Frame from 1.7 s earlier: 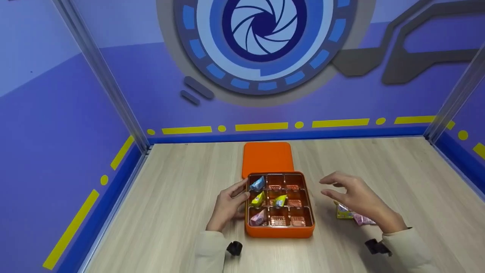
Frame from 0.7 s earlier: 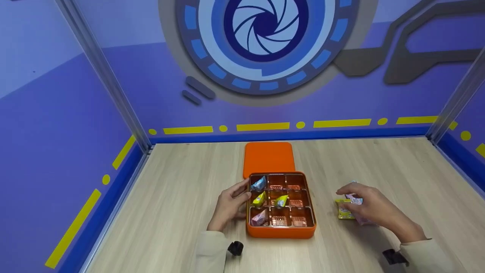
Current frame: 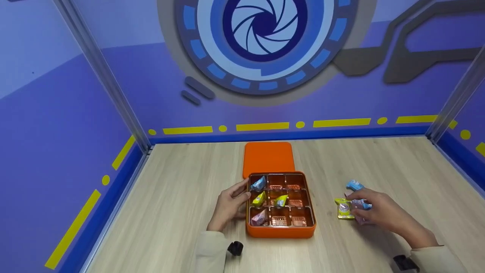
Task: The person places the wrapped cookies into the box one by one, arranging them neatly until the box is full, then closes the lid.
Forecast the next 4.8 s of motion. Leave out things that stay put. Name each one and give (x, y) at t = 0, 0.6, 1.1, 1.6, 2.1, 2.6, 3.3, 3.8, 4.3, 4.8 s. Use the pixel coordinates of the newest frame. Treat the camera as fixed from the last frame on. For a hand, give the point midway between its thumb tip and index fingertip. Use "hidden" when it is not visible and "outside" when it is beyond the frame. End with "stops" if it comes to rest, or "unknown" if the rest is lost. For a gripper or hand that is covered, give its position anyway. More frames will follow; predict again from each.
pink wrapped cookie: (364, 218) (365, 215) (365, 216) (364, 215) (366, 213) (367, 210) (358, 203) (344, 200) (329, 200) (323, 199)
right hand: (351, 209) (356, 220) (360, 222) (357, 218) (357, 214) (362, 212) (356, 206) (345, 204) (329, 205) (321, 204)

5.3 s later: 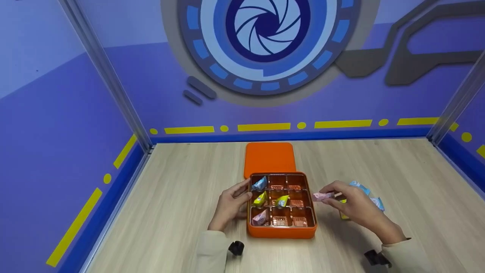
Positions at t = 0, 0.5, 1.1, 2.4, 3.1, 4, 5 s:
pink wrapped cookie: (324, 196) (314, 195) (302, 198) (284, 208) (281, 213) (280, 217) (283, 219)
right hand: (322, 201) (316, 199) (303, 202) (285, 212) (283, 216) stops

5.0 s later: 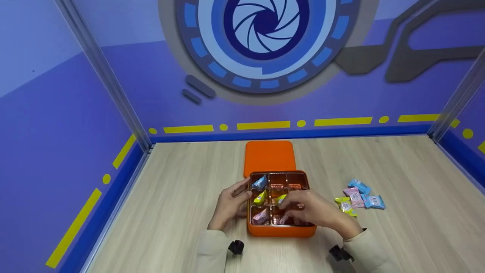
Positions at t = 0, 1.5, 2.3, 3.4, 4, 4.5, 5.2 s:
right hand: (285, 215) (302, 199) (311, 194) (334, 194) (343, 196) (349, 198) (351, 201)

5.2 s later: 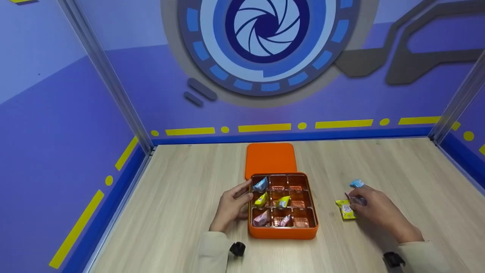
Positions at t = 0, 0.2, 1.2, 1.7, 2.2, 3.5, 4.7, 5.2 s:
pink wrapped cookie: (355, 199) (356, 199) (355, 199) (358, 198) (359, 197) (350, 194) (336, 191) (331, 191)
right hand: (352, 203) (352, 204) (352, 203) (353, 200) (351, 196) (348, 196) (336, 194) (332, 194)

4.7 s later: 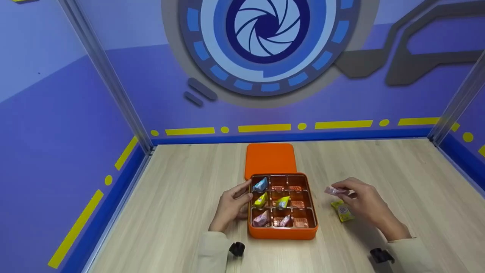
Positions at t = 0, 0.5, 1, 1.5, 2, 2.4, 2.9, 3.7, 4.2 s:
pink wrapped cookie: (336, 191) (331, 192) (326, 193) (324, 195) (324, 194) (323, 196) (317, 200) (312, 207) (308, 211)
right hand: (336, 194) (332, 195) (328, 197) (325, 200) (326, 199) (322, 200) (318, 203) (313, 210) (310, 215)

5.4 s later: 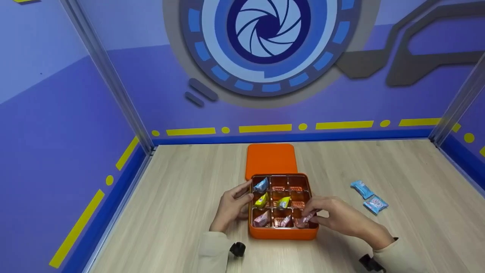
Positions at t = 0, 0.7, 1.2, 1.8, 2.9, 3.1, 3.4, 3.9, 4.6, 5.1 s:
right hand: (308, 221) (307, 222) (307, 222) (305, 222) (307, 209) (310, 206) (317, 201) (327, 194) (343, 186) (354, 184)

